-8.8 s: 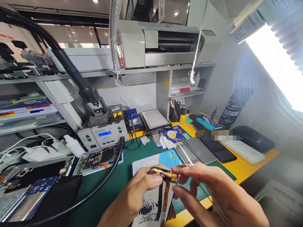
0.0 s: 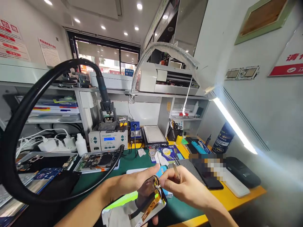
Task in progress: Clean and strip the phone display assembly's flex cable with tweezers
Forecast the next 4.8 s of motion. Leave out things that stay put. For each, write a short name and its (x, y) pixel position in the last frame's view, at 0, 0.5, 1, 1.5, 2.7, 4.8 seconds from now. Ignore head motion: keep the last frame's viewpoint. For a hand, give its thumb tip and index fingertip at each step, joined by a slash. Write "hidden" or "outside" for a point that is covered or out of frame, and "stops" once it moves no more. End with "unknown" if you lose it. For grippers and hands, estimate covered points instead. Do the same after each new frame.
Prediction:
phone display assembly with orange flex cable: (136, 206) (145, 158) (149, 148) (150, 151) (150, 153) (144, 151)
metal tweezers: (176, 173) (184, 173) (178, 173) (169, 182) (170, 180) hidden
left hand: (161, 165)/(163, 222) (116, 149)/(145, 151) (155, 146)/(153, 136) (157, 156)/(156, 142) (158, 177)/(160, 149) (149, 160)/(153, 143)
right hand: (157, 179)/(163, 191) (168, 163)/(166, 173) (165, 158)/(162, 170) (155, 165)/(160, 179) (156, 166)/(158, 180) unknown

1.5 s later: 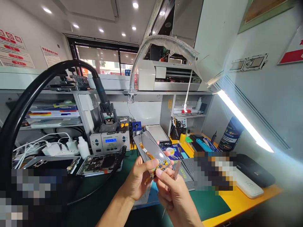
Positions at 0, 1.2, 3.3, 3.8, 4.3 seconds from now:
phone display assembly with orange flex cable: (151, 152) (151, 155) (145, 152) stops
metal tweezers: (173, 185) (174, 184) hidden (180, 192) (180, 192)
left hand: (159, 158)/(158, 142) (159, 181)/(161, 150) (150, 163)/(154, 144) (157, 165)/(156, 145) (147, 164)/(157, 147)

